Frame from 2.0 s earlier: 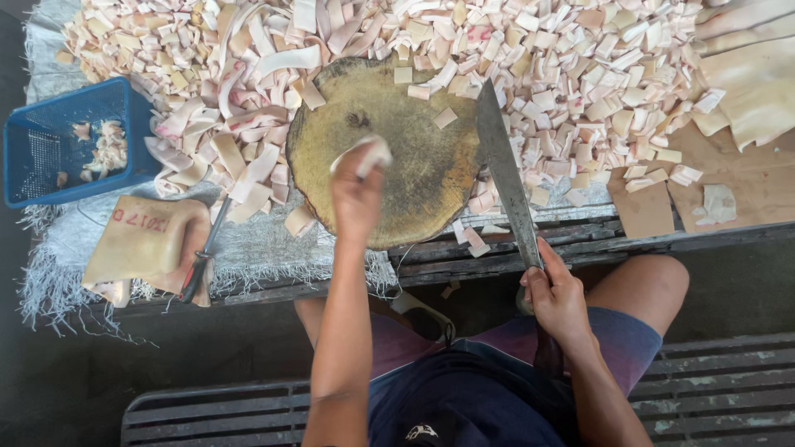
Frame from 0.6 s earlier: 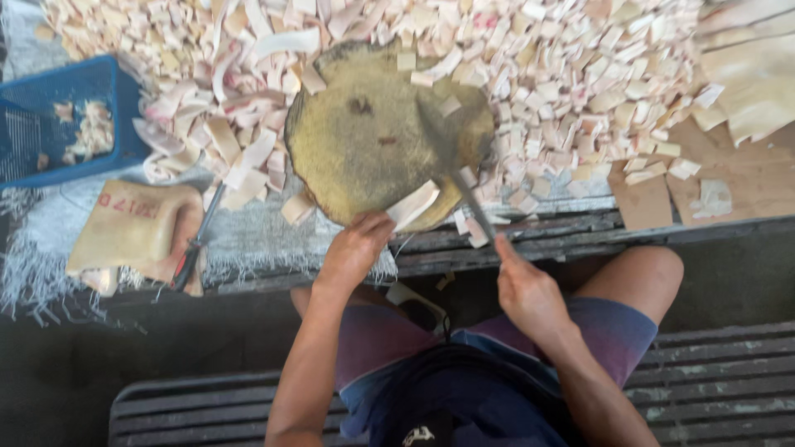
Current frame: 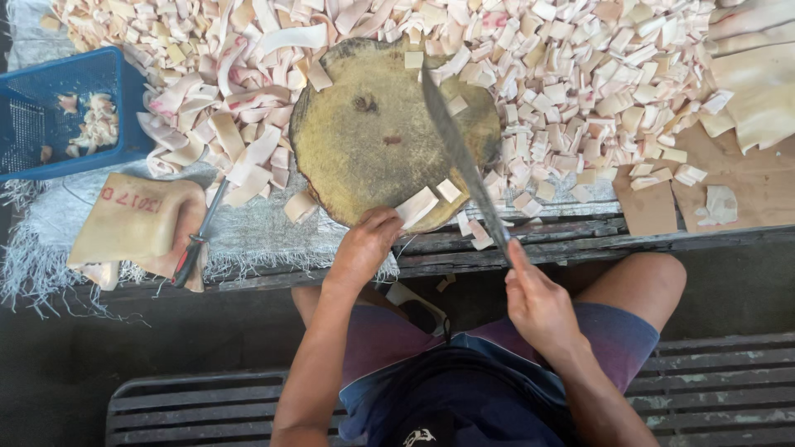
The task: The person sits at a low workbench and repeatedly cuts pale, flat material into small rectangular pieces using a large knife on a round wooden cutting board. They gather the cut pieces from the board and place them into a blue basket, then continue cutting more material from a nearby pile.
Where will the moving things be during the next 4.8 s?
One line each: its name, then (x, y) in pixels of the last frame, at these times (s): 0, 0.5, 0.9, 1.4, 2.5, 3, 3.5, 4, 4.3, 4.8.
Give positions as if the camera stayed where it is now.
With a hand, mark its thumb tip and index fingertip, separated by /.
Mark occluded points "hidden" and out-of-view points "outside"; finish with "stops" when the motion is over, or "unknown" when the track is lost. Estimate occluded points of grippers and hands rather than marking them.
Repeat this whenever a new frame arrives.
large knife: (477, 189) (464, 192) (437, 209) (436, 212) (475, 151) (460, 120) stops
heap of pale skin strips: (214, 134) (214, 134) (214, 134) (214, 134) (214, 134) (214, 134) (227, 128) (236, 155) (210, 139) (224, 142)
left hand: (399, 231)/(400, 220) (404, 227)/(404, 216) (407, 222)/(406, 214) (405, 230)/(396, 219) (379, 211)/(365, 189) (279, 223)/(219, 201) (286, 163)/(217, 159) (259, 182)/(226, 162) (194, 143)/(141, 137) (155, 100)/(157, 111)
right hand: (515, 281)/(517, 242) (504, 279)/(504, 238) (481, 285)/(475, 246) (482, 289)/(473, 248) (491, 186)/(498, 160) (370, 193)/(365, 170) (226, 83)/(237, 67) (238, 155)/(248, 147) (162, 92)/(164, 48) (178, 106)/(171, 90)

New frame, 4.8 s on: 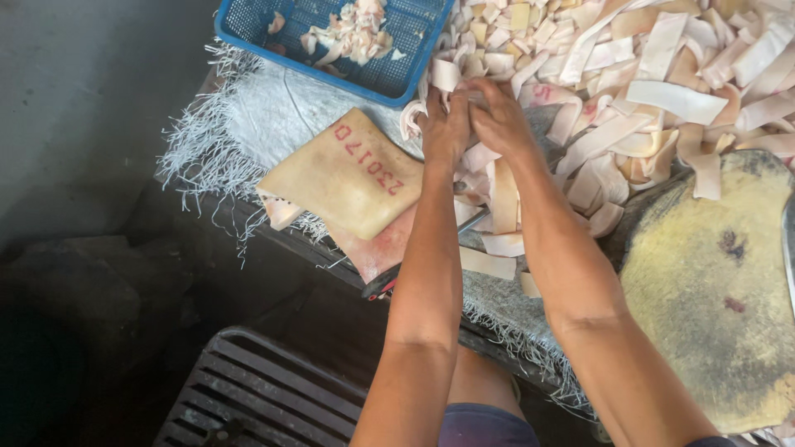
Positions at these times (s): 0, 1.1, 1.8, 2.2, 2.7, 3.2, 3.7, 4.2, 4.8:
large knife: (791, 267) (791, 267) (791, 267) (791, 267) (791, 267) (791, 267) outside (789, 400) outside
heap of pale skin strips: (478, 161) (494, 228) (494, 228) (504, 248) (567, 303) stops
handful of pale skin strips: hidden hidden hidden (493, 195) outside outside hidden hidden hidden
left hand: (461, 86)/(432, 83) (450, 128)/(425, 97) (432, 121)/(429, 107) (459, 180)/(461, 171) (562, 198)/(551, 165) (724, 311)/(711, 277) outside/(786, 346) outside (767, 430)/outside
right hand: (471, 101)/(473, 77) (483, 98)/(519, 58) (455, 92)/(456, 85) (498, 165)/(504, 144) (568, 179)/(571, 152) (753, 332)/(748, 299) outside outside outside

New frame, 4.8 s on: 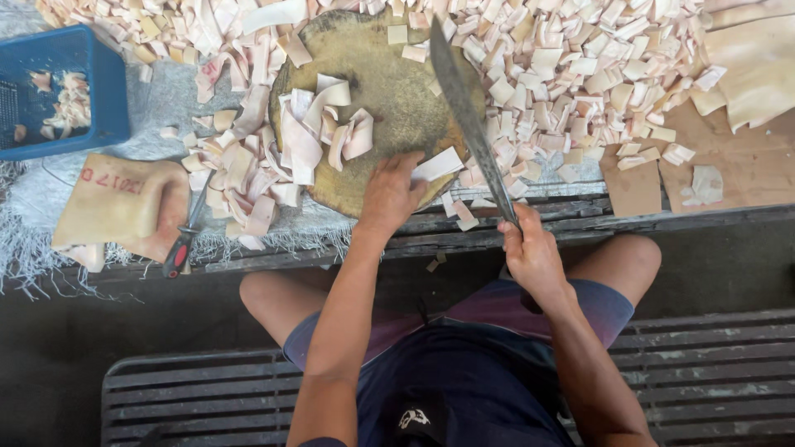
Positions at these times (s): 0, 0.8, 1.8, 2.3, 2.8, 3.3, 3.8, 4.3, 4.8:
large knife: (492, 176) (517, 156) (490, 166) (478, 183) (462, 181) (455, 198) (481, 210) (501, 175) (484, 193)
pale skin strip: (432, 169) (420, 181) (419, 186) (431, 180) (429, 167) (427, 172) (439, 164) (440, 176) (440, 176)
left hand: (424, 184)/(420, 155) (402, 211)/(389, 177) (410, 198)/(404, 173) (426, 186)/(418, 161) (432, 188)/(419, 161) (381, 178)/(364, 142) (440, 187)/(438, 182) (420, 197)/(407, 153) (393, 178)/(387, 146)
right hand: (507, 226)/(513, 200) (527, 245)/(539, 209) (512, 251)/(518, 220) (506, 256)/(509, 216) (493, 264)/(495, 224) (486, 277)/(484, 238) (502, 272)/(505, 232) (526, 269)/(537, 236) (513, 274)/(521, 236)

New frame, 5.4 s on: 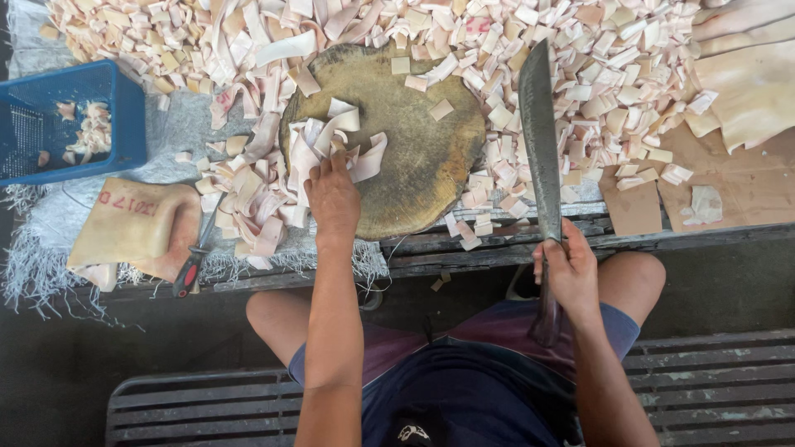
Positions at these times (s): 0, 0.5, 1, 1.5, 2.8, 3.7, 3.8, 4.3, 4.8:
large knife: (547, 199) (505, 208) (526, 172) (506, 177) (532, 212) (492, 163) (458, 197) (457, 186) (489, 166)
curled pale skin strip: (370, 159) (370, 159) (370, 159) (374, 147) (371, 145) (433, 189) (433, 189) hidden hidden
pale skin strip: hidden hidden hidden hidden hidden (349, 166) (349, 166) (419, 198) (431, 192)
left hand: (345, 176)/(341, 152) (437, 181)/(427, 166) (432, 198)/(422, 177) (385, 188)/(380, 163) (372, 161)/(360, 156) (422, 209)/(424, 188) (423, 209)/(422, 187) (402, 228)/(402, 209) (415, 214)/(418, 198)
right hand: (546, 242)/(545, 222) (511, 261)/(523, 229) (523, 260)/(542, 233) (524, 274)/(531, 242) (541, 264)/(550, 232) (508, 261)/(517, 227) (494, 272)/(491, 231) (493, 267)/(492, 234) (505, 263)/(513, 231)

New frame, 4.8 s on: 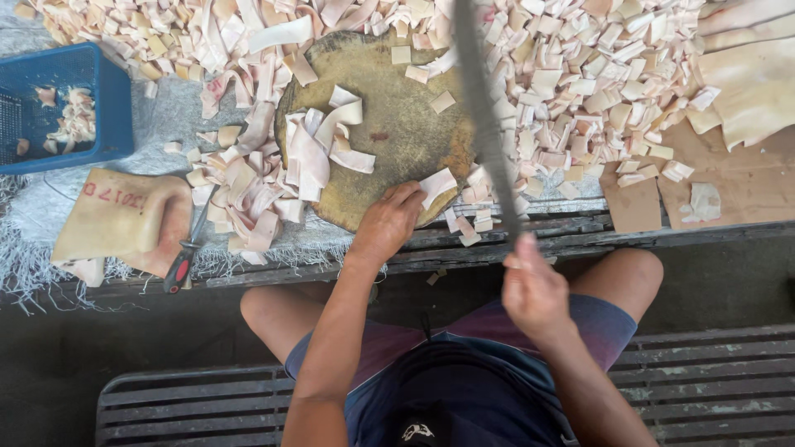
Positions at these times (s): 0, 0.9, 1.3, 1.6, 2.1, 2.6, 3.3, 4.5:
large knife: (494, 161) (470, 180) (477, 198) (529, 198) (526, 172) (475, 193) (480, 191) (504, 210)
short pale skin strip: (354, 159) (361, 161) (360, 169) (414, 175) (433, 187) (433, 189) (430, 196) hidden
left hand: (418, 210)/(421, 194) (354, 179)/(363, 149) (363, 178)/(357, 161) (421, 173)/(413, 173) (435, 202)/(429, 176) (424, 209)/(417, 186) (409, 209)/(394, 178) (311, 163)/(295, 153)
right hand: (509, 260)/(518, 228) (505, 273)/(510, 233) (512, 271)/(516, 234) (545, 254)/(553, 220) (538, 255)/(554, 219) (503, 268)/(503, 232) (511, 283)/(514, 245) (520, 259)/(523, 225)

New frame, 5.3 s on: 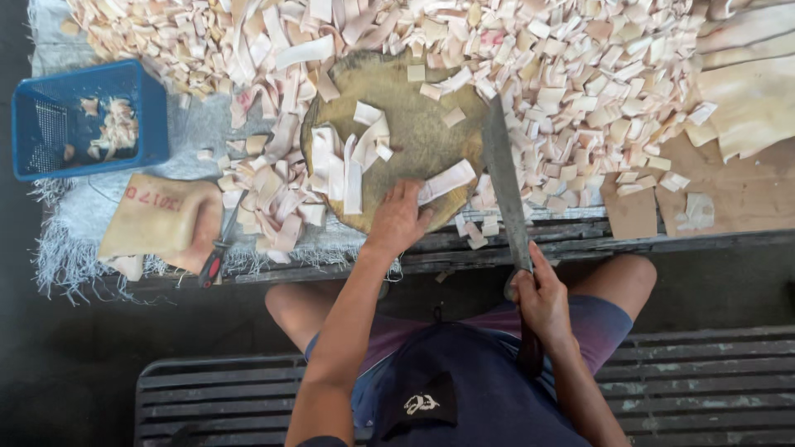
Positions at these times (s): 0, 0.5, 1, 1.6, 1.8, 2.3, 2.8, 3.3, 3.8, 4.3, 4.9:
large knife: (513, 223) (540, 166) (526, 167) (501, 181) (463, 205) (453, 211) (480, 199) (467, 199) (454, 212) (447, 221) (463, 226)
long pale skin strip: (443, 183) (438, 193) (435, 194) (432, 202) (432, 203) (426, 205) (429, 208) (422, 204) (426, 206) (425, 205) hidden
left hand: (424, 215)/(420, 190) (420, 219)/(419, 196) (420, 218)/(418, 195) (426, 219)/(421, 191) (422, 224)/(415, 192) (414, 227)/(411, 207) (417, 230)/(413, 210) (410, 230)/(408, 213) (420, 224)/(418, 209) (420, 223)/(413, 212) (367, 211)/(338, 191)
right hand: (523, 278)/(532, 246) (532, 256)/(552, 237) (534, 262)/(545, 231) (513, 264)/(523, 235) (493, 268)/(492, 233) (491, 281)/(489, 252) (511, 273)/(513, 244) (494, 270)/(495, 237) (487, 273)/(484, 241) (485, 282)/(481, 246) (503, 281)/(501, 252)

